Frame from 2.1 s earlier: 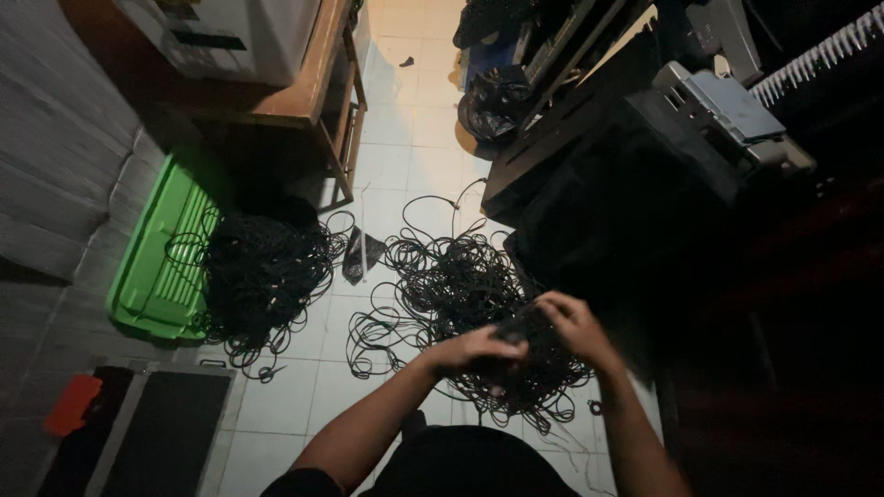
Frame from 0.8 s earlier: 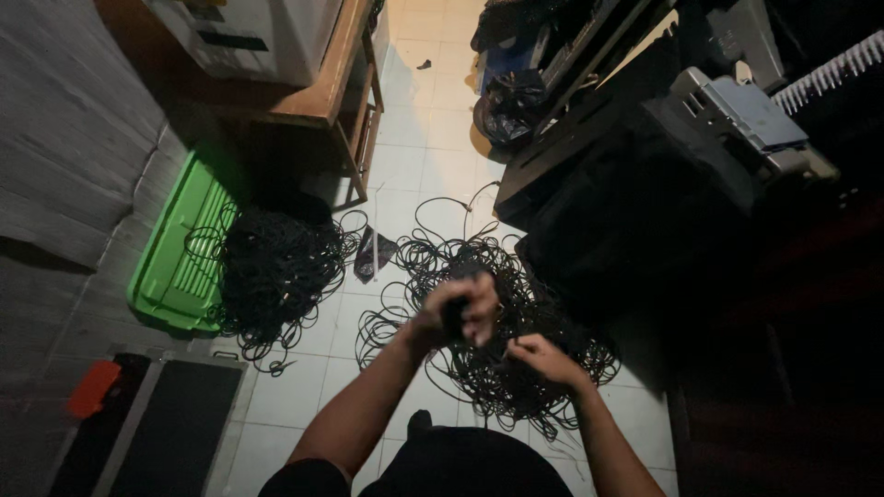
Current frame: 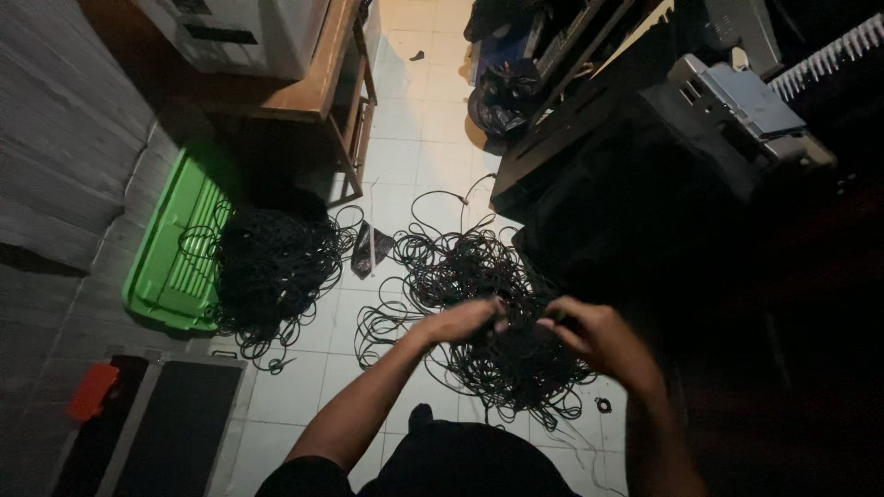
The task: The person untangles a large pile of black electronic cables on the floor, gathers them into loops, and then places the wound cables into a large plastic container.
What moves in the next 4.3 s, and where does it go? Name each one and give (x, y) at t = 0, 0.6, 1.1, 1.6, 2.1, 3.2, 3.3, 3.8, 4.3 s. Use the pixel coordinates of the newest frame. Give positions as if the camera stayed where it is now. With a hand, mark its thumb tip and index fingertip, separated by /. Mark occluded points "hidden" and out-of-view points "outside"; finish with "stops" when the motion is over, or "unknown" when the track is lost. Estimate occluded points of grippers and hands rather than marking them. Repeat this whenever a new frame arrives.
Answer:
black coiled cable: (483, 329) (481, 324) (418, 236) (512, 368) (408, 244) (398, 243) (394, 241) (495, 370) (473, 310)
left hand: (500, 298)/(504, 325) (494, 313)/(496, 321) (443, 230)/(447, 242) (525, 355)/(517, 373) (412, 226)/(426, 242) (394, 218)/(406, 233) (396, 212)/(408, 229) (516, 363)/(519, 369) (478, 307)/(478, 315)
right hand: (547, 330)/(543, 316) (532, 306)/(526, 311) (518, 355)/(512, 345) (550, 306)/(544, 305) (504, 349)/(503, 340) (498, 351)/(492, 339) (497, 350)/(490, 334) (540, 314)/(537, 305) (519, 311)/(512, 320)

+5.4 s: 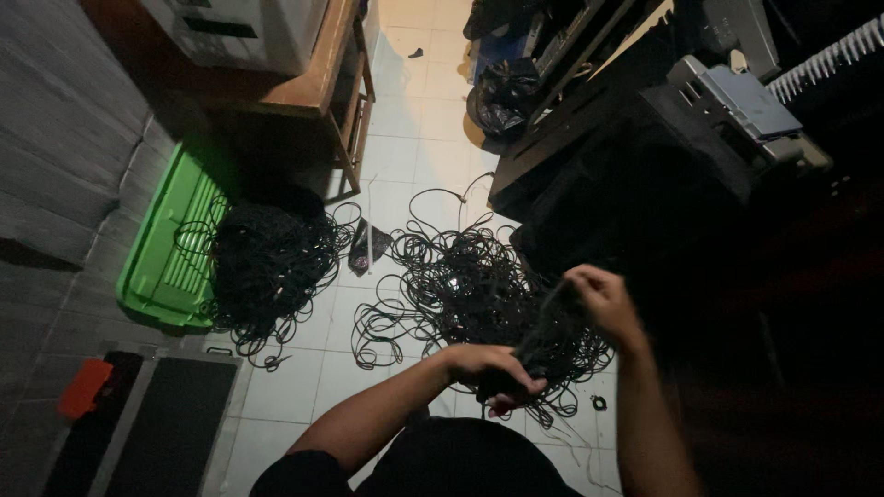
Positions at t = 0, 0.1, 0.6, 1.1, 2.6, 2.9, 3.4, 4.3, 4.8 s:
black coiled cable: (506, 378) (497, 350) (421, 254) (449, 277) (501, 355) (501, 361) (432, 288) (494, 396) (419, 288)
left hand: (524, 376)/(516, 383) (510, 347)/(503, 359) (429, 235)/(432, 245) (483, 287)/(462, 286) (516, 325)/(518, 358) (492, 363)/(493, 378) (426, 278)/(428, 288) (502, 395)/(502, 411) (436, 291)/(439, 293)
right hand: (571, 280)/(563, 282) (546, 290)/(539, 294) (498, 341)/(492, 337) (549, 326)/(544, 329) (543, 311)/(542, 309) (526, 317)/(522, 322) (501, 337)/(493, 342) (545, 321)/(537, 322) (492, 396)/(490, 381)

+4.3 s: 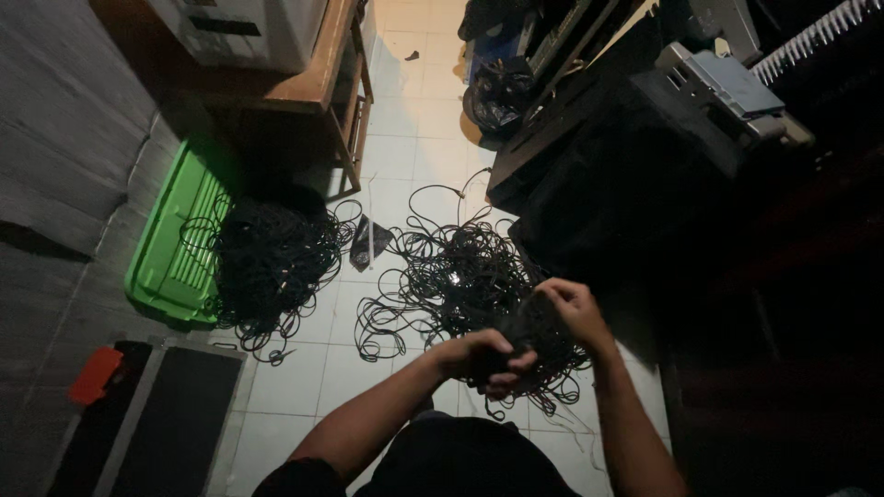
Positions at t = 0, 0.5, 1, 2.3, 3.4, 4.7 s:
black coiled cable: (497, 356) (423, 256) (496, 334) (517, 313) (448, 232) (487, 312)
left hand: (505, 345)/(505, 363) (440, 251)/(442, 256) (520, 350)/(516, 351) (540, 304)/(536, 328) (479, 232)/(475, 240) (497, 294)/(499, 310)
right hand: (545, 288)/(537, 291) (495, 360)/(493, 349) (535, 326)/(534, 308) (545, 281)/(549, 281) (521, 313)/(514, 302) (547, 256)/(541, 258)

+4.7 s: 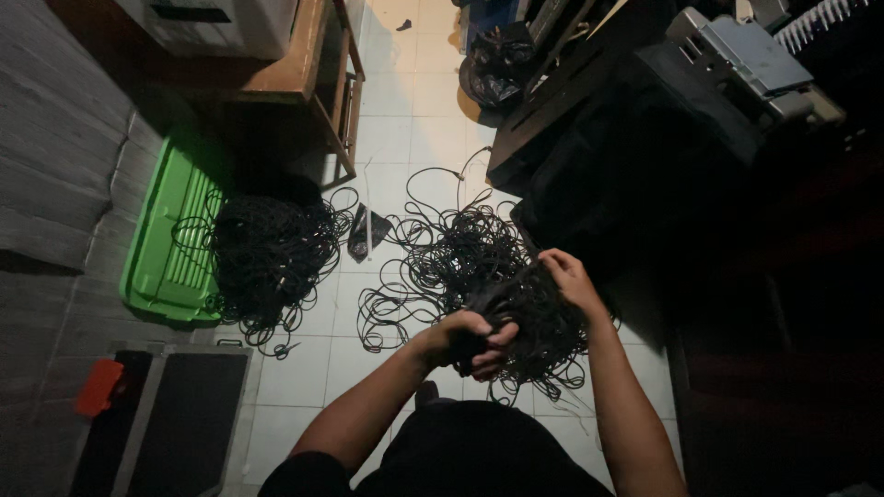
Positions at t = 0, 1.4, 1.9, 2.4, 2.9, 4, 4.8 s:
black coiled cable: (478, 329) (463, 283) (450, 274) (395, 233) (340, 217) (479, 297) (429, 256)
left hand: (481, 327)/(485, 342) (460, 272)/(470, 292) (452, 258)/(462, 271) (391, 213)/(400, 217) (348, 194)/(361, 199) (486, 303)/(494, 307) (470, 267)/(460, 262)
right hand: (544, 259)/(537, 261) (501, 293)/(500, 269) (489, 304)/(487, 300) (503, 292)/(497, 269) (552, 322)/(550, 310) (531, 282)/(524, 286) (531, 324)/(526, 314)

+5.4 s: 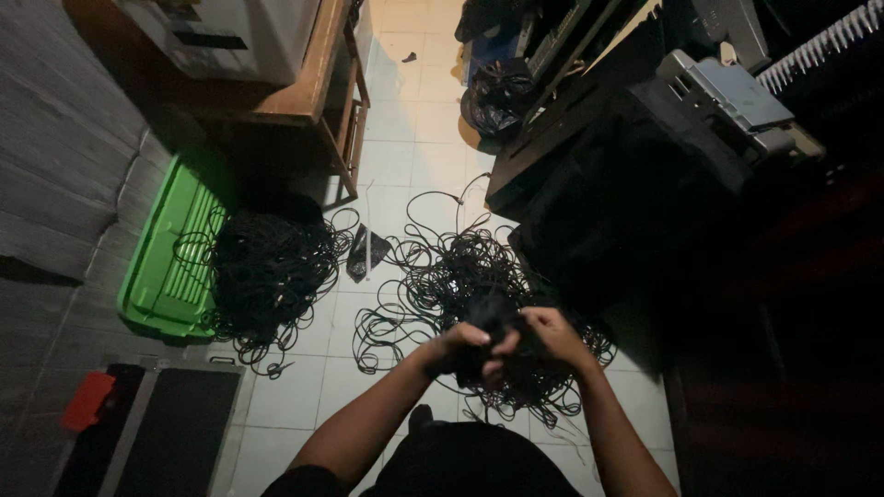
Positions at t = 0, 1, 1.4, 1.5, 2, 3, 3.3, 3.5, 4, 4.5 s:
black coiled cable: (481, 340) (415, 260) (463, 293) (473, 310) (475, 358) (489, 343) (497, 365) (492, 377) (469, 338) (377, 272)
left hand: (483, 335)/(505, 338) (443, 260)/(446, 255) (502, 318)/(492, 312) (505, 337)/(494, 337) (461, 344)/(469, 372) (511, 330)/(515, 349) (510, 322)/(518, 383) (500, 337)/(515, 391) (462, 327)/(477, 355) (369, 263)/(391, 271)
right hand: (524, 315)/(516, 319) (489, 356)/(485, 336) (553, 308)/(538, 295) (578, 298)/(558, 278) (531, 296)/(524, 292) (522, 336)/(523, 324) (530, 316)/(537, 315) (531, 323)/(537, 324) (512, 334)/(500, 336) (517, 369)/(508, 371)

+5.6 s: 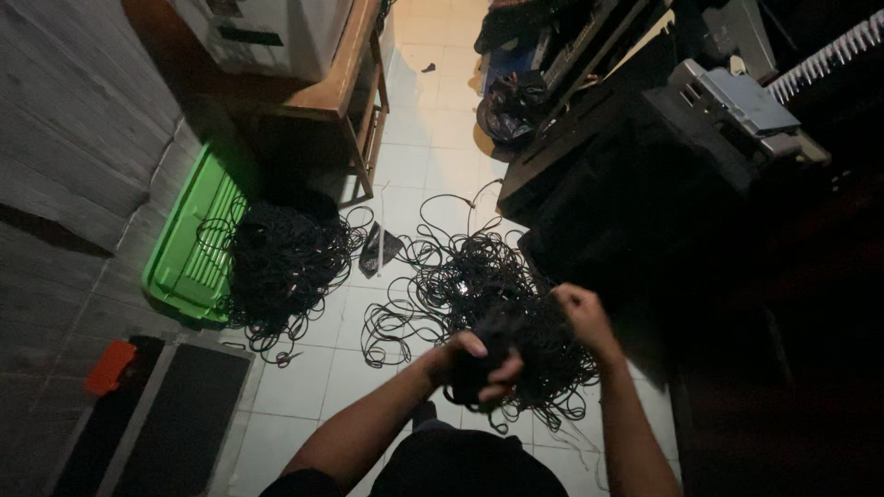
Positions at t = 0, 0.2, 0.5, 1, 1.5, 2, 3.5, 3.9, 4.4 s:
black coiled cable: (482, 360) (433, 294) (393, 246) (500, 357) (480, 323) (410, 225) (433, 233) (473, 255) (481, 285)
left hand: (477, 350)/(487, 377) (416, 277)/(443, 294) (381, 224)/(395, 227) (520, 344)/(528, 360) (474, 309)/(497, 329) (433, 214)/(442, 215) (428, 217)/(450, 225) (488, 256)/(492, 266) (467, 267)/(486, 294)
right hand: (559, 291)/(550, 296) (540, 315)/(535, 318) (533, 348)/(537, 359) (540, 333)/(540, 324) (536, 315)/(532, 320) (515, 322)/(514, 320) (503, 316)/(503, 306) (515, 314)/(508, 296) (543, 286)/(534, 284)

